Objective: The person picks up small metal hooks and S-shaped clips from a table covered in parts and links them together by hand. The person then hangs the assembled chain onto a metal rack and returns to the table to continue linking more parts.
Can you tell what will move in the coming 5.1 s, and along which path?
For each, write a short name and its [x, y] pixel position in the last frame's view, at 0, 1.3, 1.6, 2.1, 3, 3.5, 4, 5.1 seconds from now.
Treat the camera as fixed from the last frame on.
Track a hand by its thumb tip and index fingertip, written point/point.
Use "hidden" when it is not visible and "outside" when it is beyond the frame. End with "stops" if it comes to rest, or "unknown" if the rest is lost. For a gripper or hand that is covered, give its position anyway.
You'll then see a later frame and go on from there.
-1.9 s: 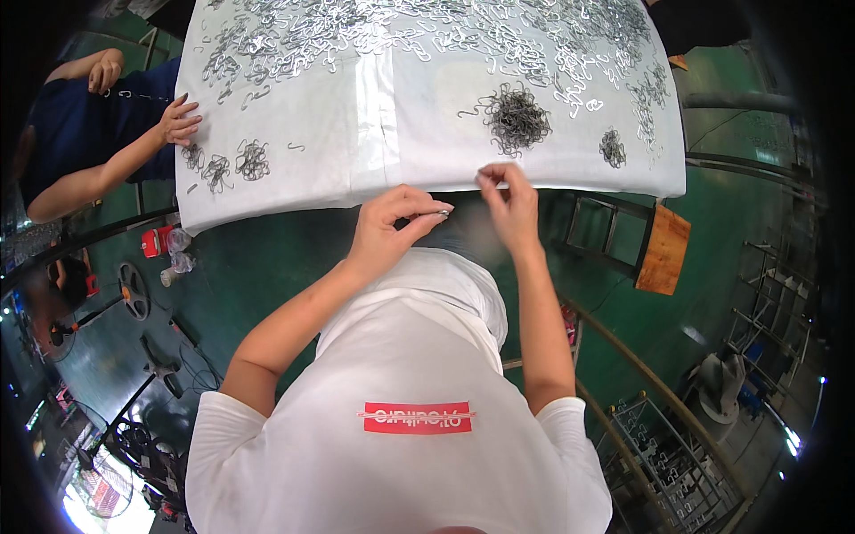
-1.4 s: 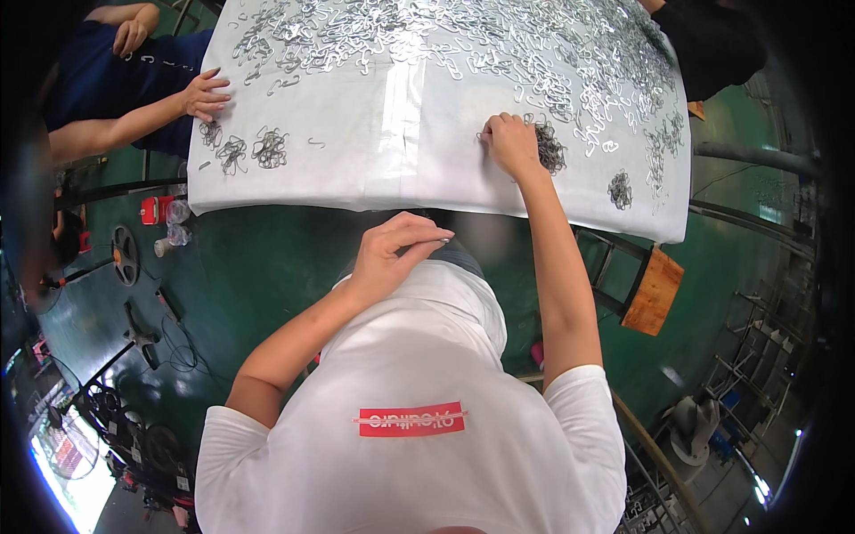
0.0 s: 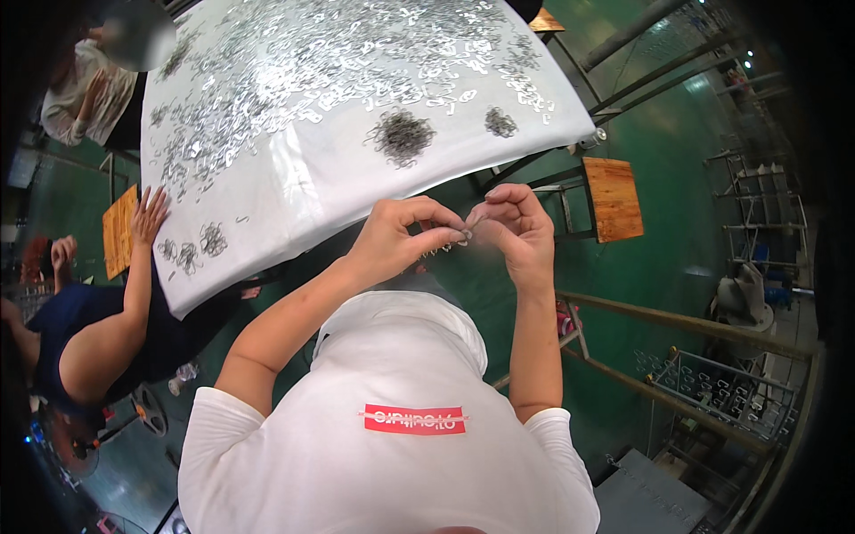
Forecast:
chain of linked metal hooks: [449, 244] [491, 307] [475, 328] [508, 420] [454, 466] [456, 510] outside outside
thin dark wire S-hook: [473, 226] [614, 341] [593, 404] [567, 502] outside outside hidden hidden
left hand: [453, 238]/[461, 230] [562, 319]/[571, 316] [554, 368]/[563, 363] [538, 458]/[549, 457] outside outside [517, 519]/[519, 522] [504, 512]/[506, 512]
right hand: [480, 224]/[488, 196] [586, 342]/[603, 350] [564, 400]/[582, 410] [545, 484]/[553, 491] outside outside outside unknown

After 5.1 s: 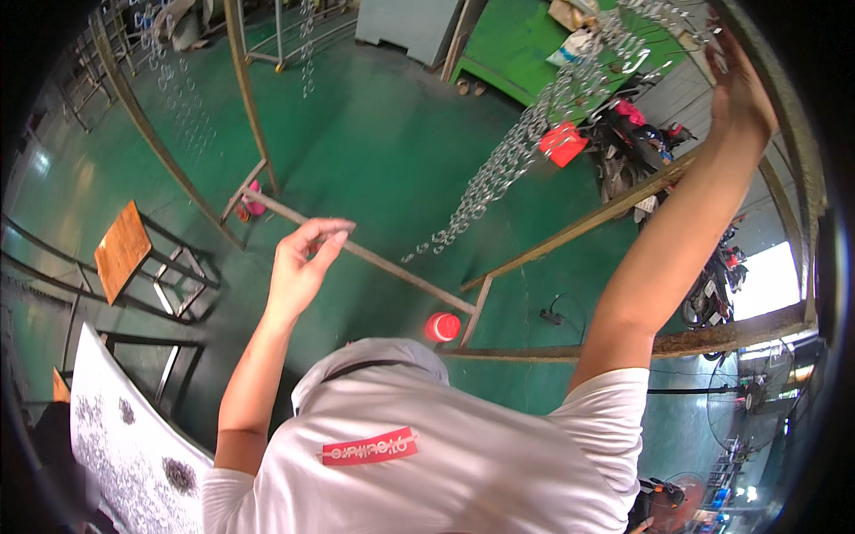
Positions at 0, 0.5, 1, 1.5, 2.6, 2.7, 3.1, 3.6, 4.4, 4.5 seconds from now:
chain of linked metal hooks: [568, 133] [530, 177] [492, 220] hidden hidden hidden hidden hidden hidden hidden
tangled pile of dark wire hooks: [179, 477] [179, 477] [179, 477] [179, 477] [175, 494] [177, 494] [188, 483] [188, 504] stops
left hand: [342, 234]/[348, 226] [334, 238]/[341, 230] [267, 298]/[272, 288] [196, 442]/[194, 434] [224, 491]/[206, 489] [230, 495]/[211, 494] [250, 520]/[240, 532] [260, 522]/[255, 531] [265, 530]/[259, 533] outside

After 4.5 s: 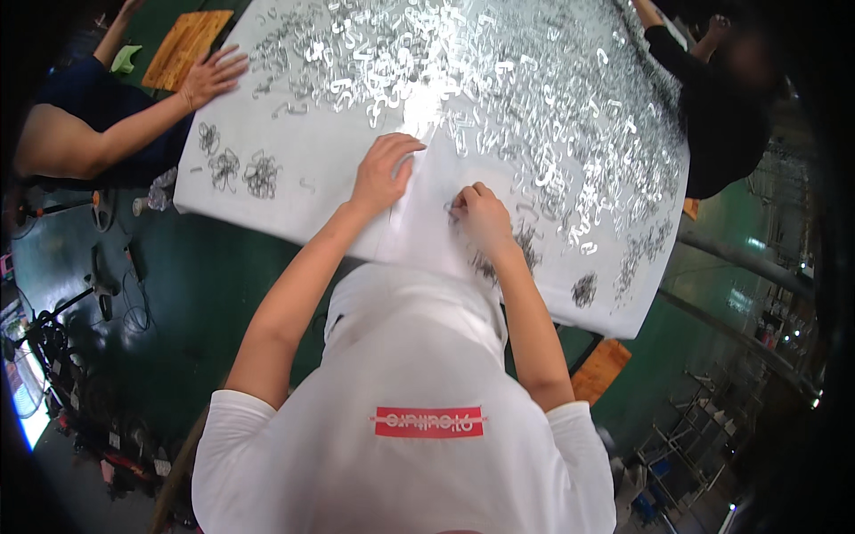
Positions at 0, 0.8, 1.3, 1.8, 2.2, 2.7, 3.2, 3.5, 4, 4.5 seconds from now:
flat silver hook: hidden hidden [411, 77] [394, 119] [387, 131] [376, 108] hidden hidden hidden hidden
left hand: [407, 159]/[420, 146] [387, 137]/[393, 118] [409, 76]/[408, 76] [391, 99]/[389, 100] [374, 120]/[378, 123] [378, 113]/[373, 112] [344, 86]/[337, 88] [346, 84]/[339, 79] [331, 68]/[336, 71] [266, 148]/[263, 147]
right hand: [461, 205]/[464, 199] [464, 145]/[467, 127] [454, 114]/[453, 106] [405, 132]/[407, 122] [403, 138]/[396, 127] [473, 103]/[476, 94] [469, 114]/[468, 109] [446, 120]/[446, 115] [457, 126]/[456, 121] [386, 84]/[384, 78]

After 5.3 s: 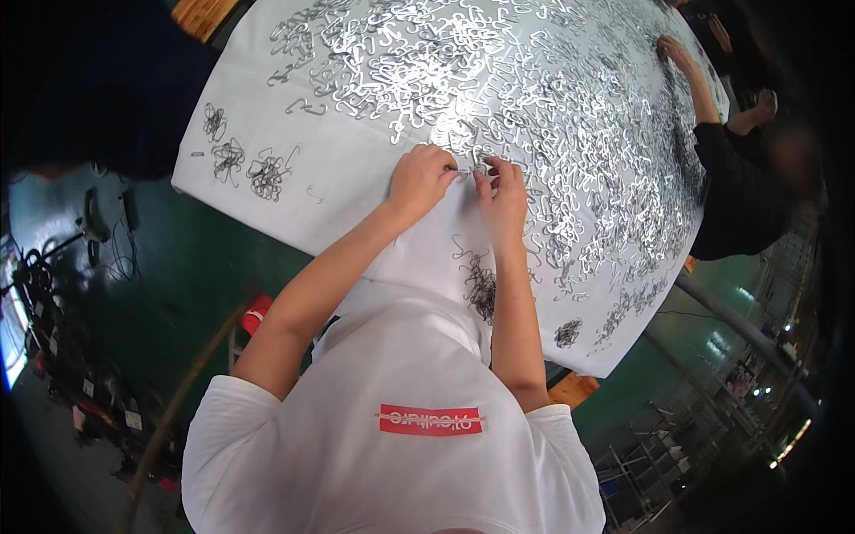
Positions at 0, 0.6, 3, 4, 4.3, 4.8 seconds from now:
small bunch of flat silver hooks: [466, 172] [458, 177] [477, 184] [458, 204] [457, 191] [463, 195]
left hand: [456, 172]/[452, 162] [452, 172]/[455, 170] [473, 172]/[484, 163] [451, 194]/[468, 183] [448, 186]/[456, 177] [454, 192]/[460, 185]
right hand: [478, 176]/[488, 159] [471, 178]/[467, 173] [479, 190]/[475, 182] [470, 197]/[458, 196] [471, 185]/[462, 183] [474, 189]/[467, 185]

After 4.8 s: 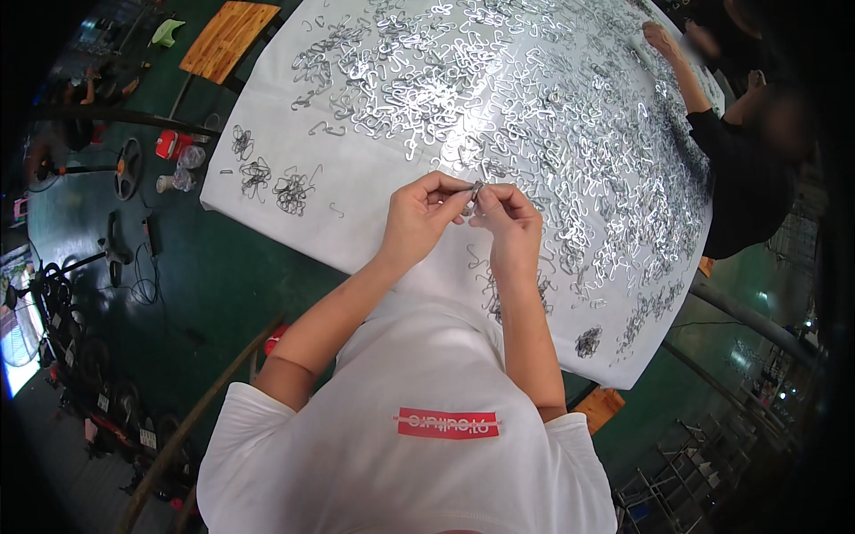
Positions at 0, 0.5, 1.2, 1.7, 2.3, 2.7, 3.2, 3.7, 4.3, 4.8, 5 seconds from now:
small bunch of flat silver hooks: [473, 198] [469, 194] [472, 202] [492, 188] hidden hidden hidden hidden hidden hidden hidden
left hand: [464, 195]/[469, 189] [458, 189]/[464, 181] [460, 205]/[471, 192] [464, 184]/[471, 172] [441, 177]/[464, 149] [471, 87]/[478, 62] [490, 156]/[507, 128] [443, 220]/[458, 189] [439, 225]/[458, 198] [447, 209]/[458, 179] [455, 228]/[468, 200]
right hand: [482, 191]/[476, 189] [468, 215]/[477, 203] [483, 214]/[486, 204] [509, 192]/[515, 184] [482, 182]/[491, 150] [500, 93]/[515, 72] [523, 181]/[541, 156] [470, 201]/[478, 170] [533, 186]/[548, 166] [558, 270]/[560, 265] [536, 268]/[536, 264]

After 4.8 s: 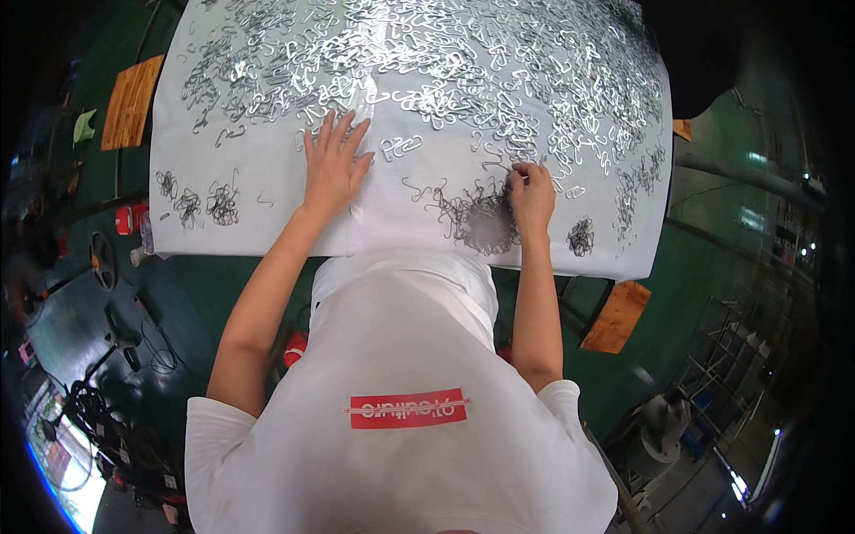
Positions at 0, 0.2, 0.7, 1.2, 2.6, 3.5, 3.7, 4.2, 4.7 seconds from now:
left hand: [368, 155]/[366, 122] [382, 169]/[382, 137] [344, 194]/[339, 165] [299, 257]/[286, 239] [279, 199]/[267, 173] [282, 209]/[267, 184] [282, 210]/[270, 184] [271, 207]/[262, 196] [289, 197]/[285, 190]
right hand: [516, 173]/[516, 167] [491, 179]/[491, 175] [468, 179]/[473, 176] [287, 173]/[286, 166] [234, 127]/[238, 123] [229, 5]/[235, 2] [211, 18]/[219, 6] [360, 180]/[356, 176] [472, 185]/[471, 179]

